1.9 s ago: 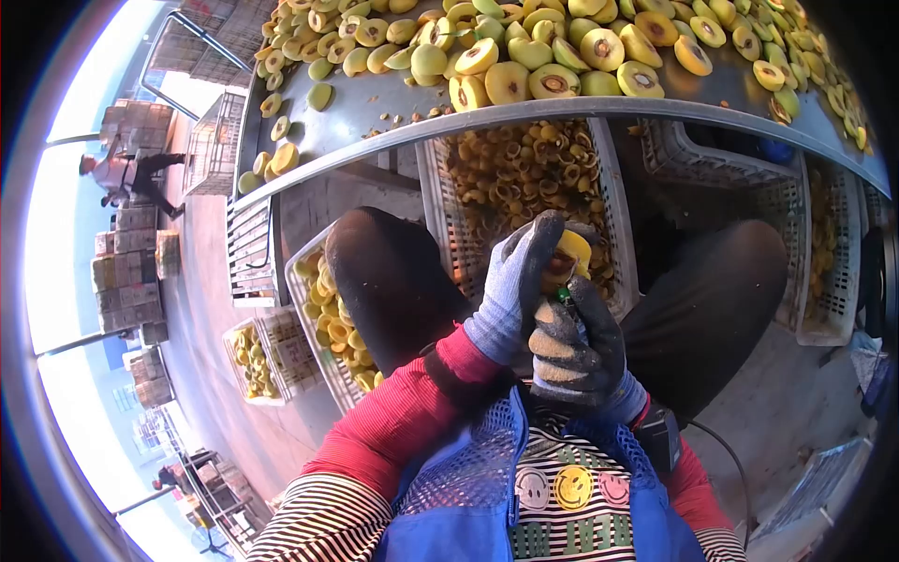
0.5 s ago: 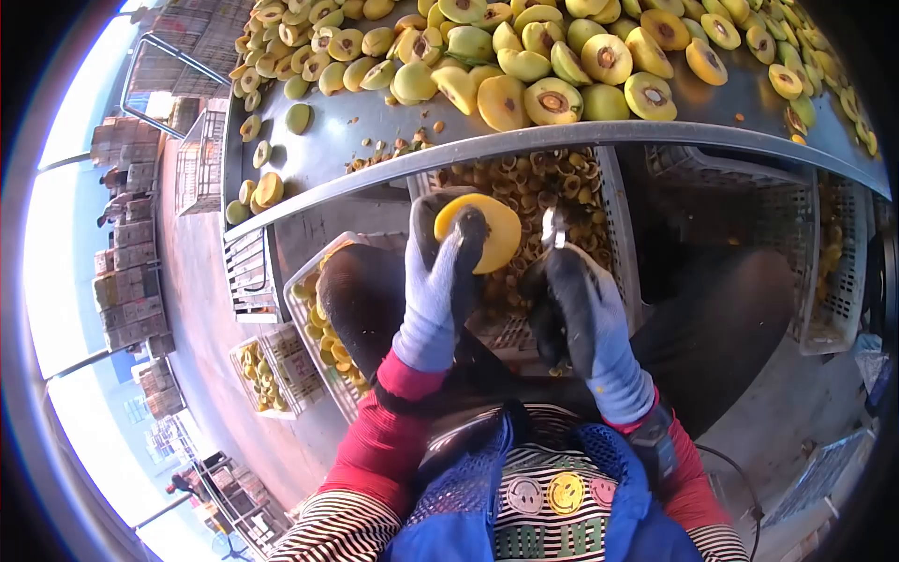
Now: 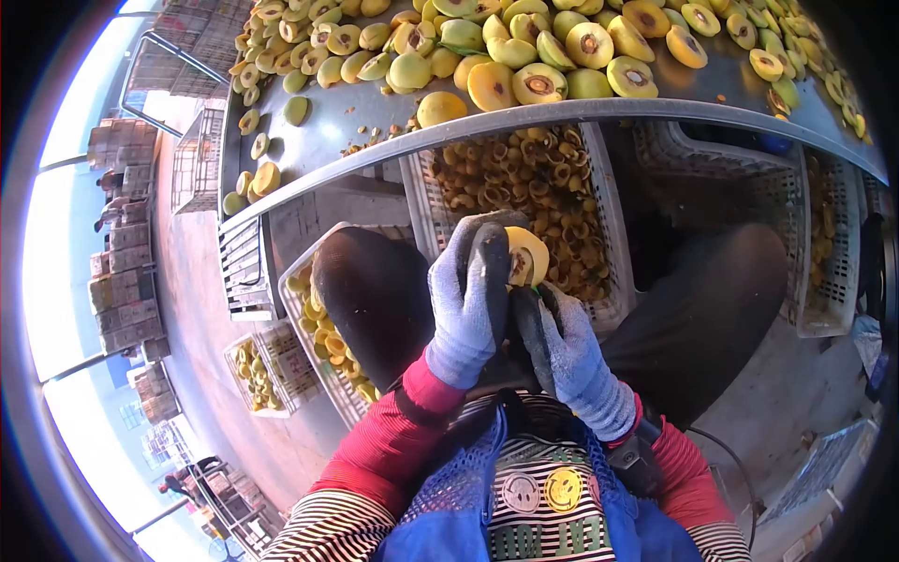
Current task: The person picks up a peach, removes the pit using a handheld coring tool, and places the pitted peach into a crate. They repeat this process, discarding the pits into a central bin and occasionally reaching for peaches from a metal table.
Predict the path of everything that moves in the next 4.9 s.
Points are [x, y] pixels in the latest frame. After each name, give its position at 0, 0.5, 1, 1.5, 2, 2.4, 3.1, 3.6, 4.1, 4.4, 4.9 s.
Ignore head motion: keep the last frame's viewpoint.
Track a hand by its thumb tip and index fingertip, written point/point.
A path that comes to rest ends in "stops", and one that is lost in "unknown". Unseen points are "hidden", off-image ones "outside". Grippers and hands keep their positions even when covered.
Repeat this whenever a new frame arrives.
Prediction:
coring tool with green collar: [535, 288] [587, 250] [561, 309] [558, 315] [555, 320] [545, 351] [554, 320] [541, 288] [576, 248] [540, 269] [574, 266]
yellow peach half: [521, 257] [523, 292] [544, 281] [547, 297] [549, 293] [538, 308] [484, 301] hidden hidden hidden hidden
yellow peach half: [441, 110] [441, 110] [441, 110] [441, 110] [441, 110] [441, 110] [441, 110] [441, 110] [471, 134] [517, 224] [520, 262]
left hand: [490, 233]/[506, 219] [496, 244]/[522, 238] [500, 254]/[532, 240] [548, 265]/[549, 268] [554, 275]/[556, 260] [549, 298]/[542, 260] [453, 267]/[472, 265] [406, 112]/[377, 122] [460, 135]/[478, 96] [480, 201]/[521, 164] [528, 243]/[535, 223]
right hand: [524, 316]/[530, 281] [554, 280]/[570, 244] [547, 327]/[560, 289] [553, 342]/[553, 309] [572, 313]/[544, 371] [561, 325]/[546, 388] [573, 300]/[551, 348] [550, 278]/[521, 313] [588, 242]/[548, 270] [536, 278]/[539, 260] [548, 279]/[564, 256]

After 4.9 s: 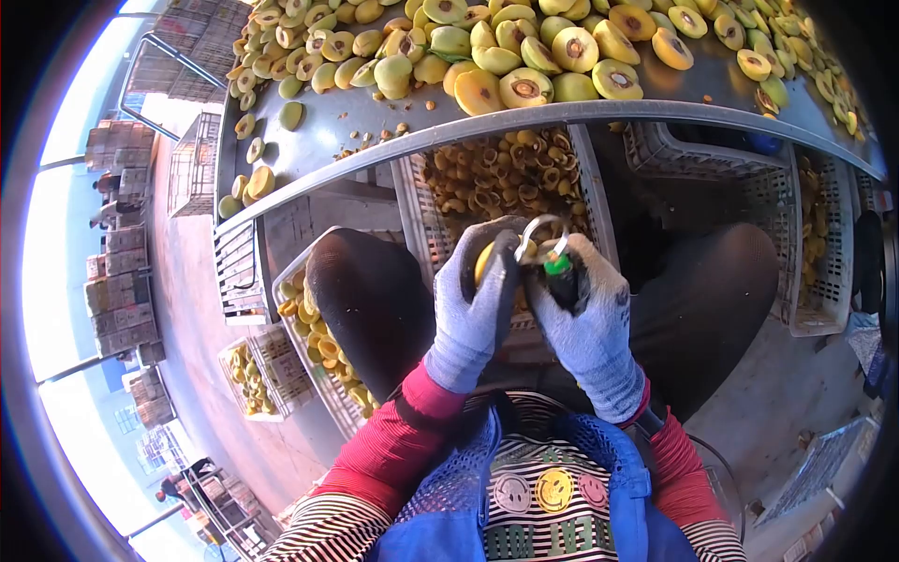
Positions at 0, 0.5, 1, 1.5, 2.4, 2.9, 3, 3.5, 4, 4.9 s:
coring tool with green collar: [556, 264] [537, 300] [540, 304] [542, 308] [544, 229] [528, 298] [535, 302] [506, 274] [546, 207] [513, 258]
yellow peach half: [503, 260] [518, 266] [524, 281] [389, 264] hidden hidden hidden hidden hidden hidden
yellow peach half: [478, 93] [478, 93] [478, 93] [478, 93] [517, 195] [530, 257] [533, 265] hidden hidden hidden
pale green peach half: [393, 76] [393, 76] [393, 76] [393, 76] [393, 76] [393, 76] [393, 76] [393, 76] [415, 119] hidden
left hand: [510, 241]/[518, 222] [486, 250]/[509, 231] [514, 256]/[529, 246] [351, 254]/[378, 237] [508, 177]/[504, 151] [520, 230]/[530, 214] [510, 230]/[529, 226] [283, 199]/[276, 208] [425, 103]/[443, 106] [352, 178]/[334, 177]
right hand: [531, 277]/[546, 254] [520, 323]/[531, 290] [521, 351]/[534, 314] [564, 294]/[547, 333] [537, 245]/[541, 227] [547, 285]/[517, 333] [549, 283]/[535, 338] [519, 264]/[495, 307] [548, 220]/[521, 248] [508, 267]/[501, 283]

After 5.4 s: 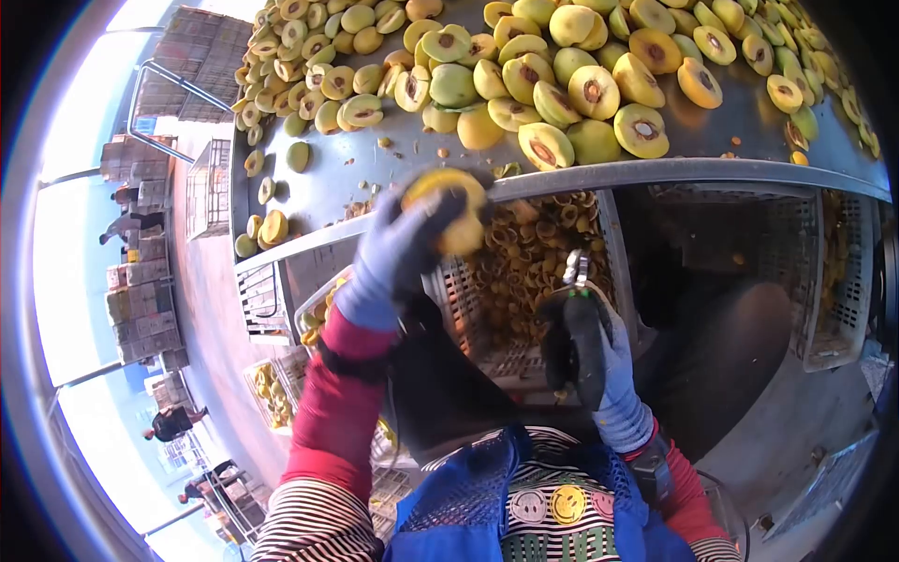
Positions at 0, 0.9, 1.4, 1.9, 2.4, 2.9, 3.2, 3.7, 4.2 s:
coring tool with green collar: [579, 291] [533, 381] [548, 385] [541, 385] [536, 386] [539, 338] [560, 316] [571, 326] [579, 330]
yellow peach half: [447, 211] [538, 392] [494, 348] [532, 378] [341, 363] hidden hidden hidden hidden
yellow peach half: hidden hidden hidden hidden hidden hidden hidden [418, 112] [514, 355]
yellow-green peach half: [641, 131] [641, 131] [641, 131] [641, 131] [641, 131] [630, 136] [624, 139] [538, 142] [538, 142]
orange-yellow peach half: [698, 83] [698, 83] [698, 83] [698, 83] [698, 83] [698, 83] [671, 59] [614, 100] [614, 100]
left hand: [454, 186]/[469, 175] [522, 351]/[547, 333] [462, 324]/[489, 285] [502, 357]/[529, 308] [328, 359]/[325, 322] [684, 129]/[666, 62] [657, 113]/[669, 89] [437, 133]/[425, 68] [520, 371]/[492, 280]
right hand: [573, 302]/[550, 312] [536, 403]/[515, 409] [546, 403]/[527, 406] [534, 414]/[535, 381] [537, 403]/[530, 404] [538, 343]/[533, 365] [558, 320]/[547, 341] [561, 337]/[548, 353] [546, 351]/[536, 339]

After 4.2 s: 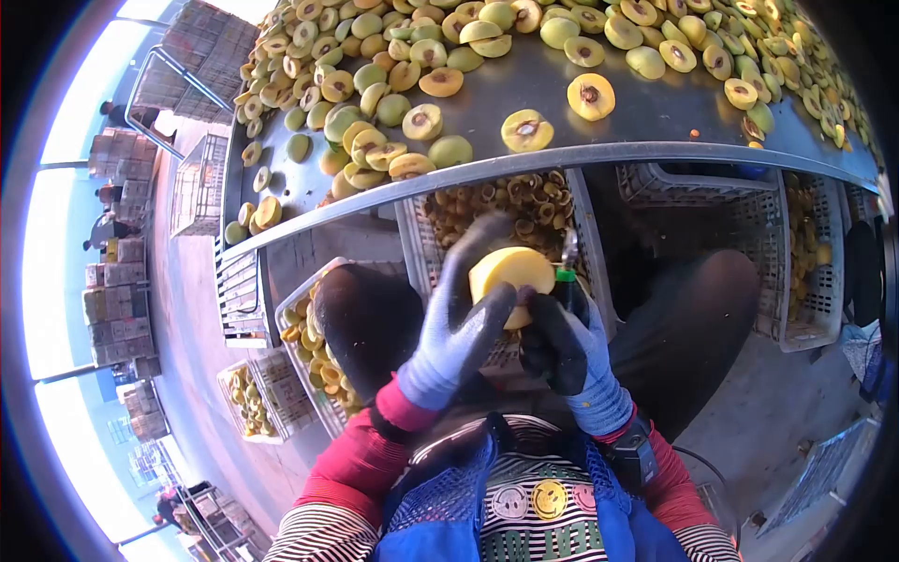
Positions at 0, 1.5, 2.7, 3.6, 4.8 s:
coring tool with green collar: [565, 275] [544, 322] [534, 366] [536, 367] [544, 374]
yellow peach half: [511, 285] [516, 302] [532, 325] [534, 329] [547, 345]
left hand: [518, 294]/[489, 223] [522, 289]/[517, 267] [546, 325]/[541, 290] [540, 320]/[552, 314] [543, 327]/[557, 334]
right hand: [537, 293]/[526, 289] [524, 360]/[533, 322] [546, 353]/[528, 401] [550, 347]/[540, 395] [557, 356]/[554, 404]

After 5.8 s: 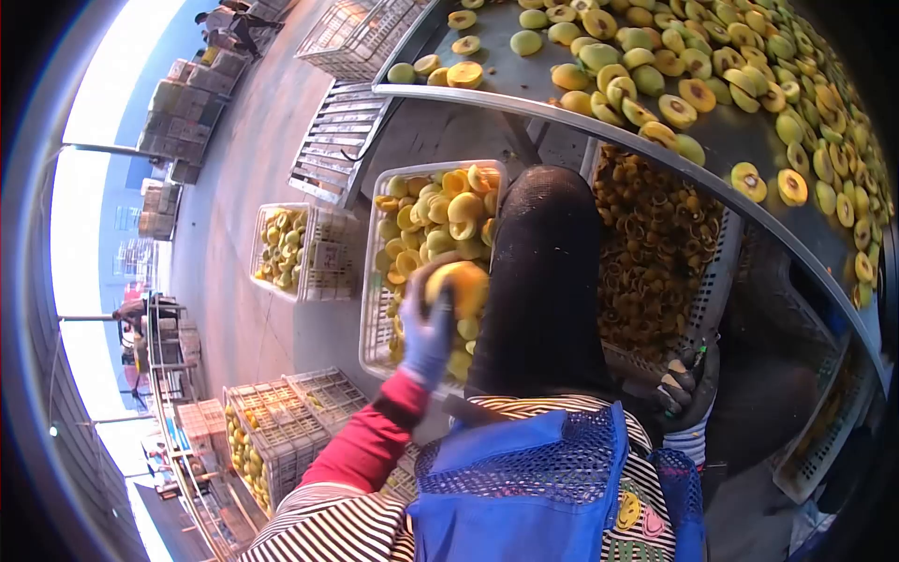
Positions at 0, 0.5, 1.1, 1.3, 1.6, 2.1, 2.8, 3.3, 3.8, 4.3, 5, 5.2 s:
coring tool with green collar: [698, 355] hidden hidden hidden hidden [695, 337] [713, 324] [772, 319] [726, 332] [719, 338] [708, 348] [693, 330]
yellow-green peach half: [747, 181] [747, 181] [747, 181] [747, 181] [747, 181] [747, 181] [758, 186] [757, 303] [714, 310] [710, 324] [494, 167] hidden
left hand: [455, 283]/[451, 264] [459, 282]/[444, 280] [448, 283]/[440, 283] [473, 245]/[467, 248] unknown
right hand: [715, 348]/[694, 351] [687, 325]/[665, 331] [680, 335]/[666, 354] [669, 335]/[643, 340] unknown

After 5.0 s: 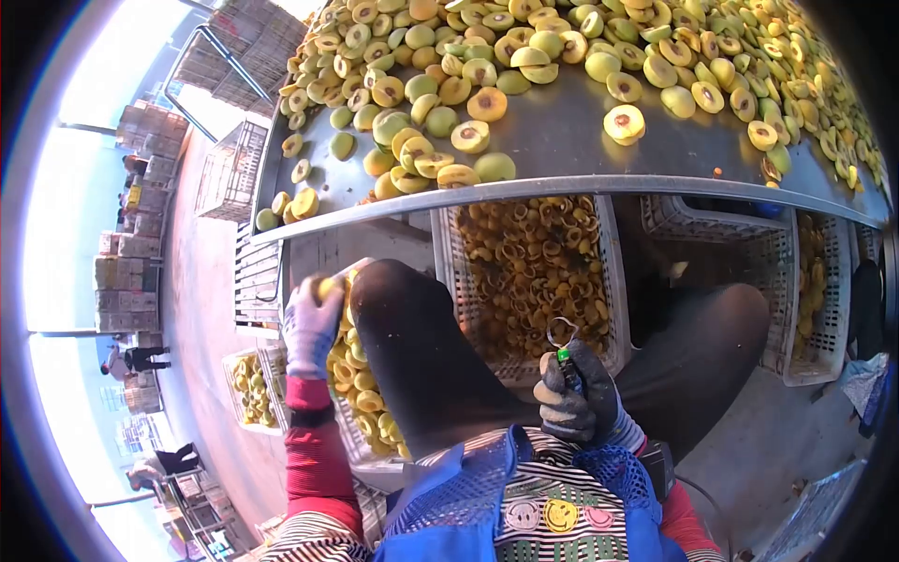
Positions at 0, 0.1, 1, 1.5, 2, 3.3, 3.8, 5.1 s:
coring tool with green collar: [563, 354] [547, 342] [564, 314] [568, 330] [571, 347] [583, 316] [585, 339] [559, 310]
yellow peach half: [457, 177] [457, 177] [549, 289] [561, 320] [449, 314] hidden hidden hidden
green-skinned peach half: [494, 169] [494, 169] [494, 169] [494, 169] [494, 169] [574, 282] [580, 307] hidden
yellow-green peach half: [433, 164] [433, 164] [433, 164] [433, 164] [433, 164] [433, 164] [433, 164] [474, 157]
left hand: [335, 274]/[330, 265] [397, 224]/[376, 200] [533, 264]/[552, 263] [563, 305]/[570, 292] [446, 314]/[427, 290] [564, 262]/[577, 254] [567, 289]/[581, 275] [472, 164]/[462, 137]
right hand: [571, 344]/[558, 383] [561, 334]/[546, 371] [553, 326]/[561, 308] [564, 364]/[550, 364] [586, 335]/[575, 373] [568, 328]/[581, 301] [567, 368]/[579, 334] [573, 304]/[550, 335]

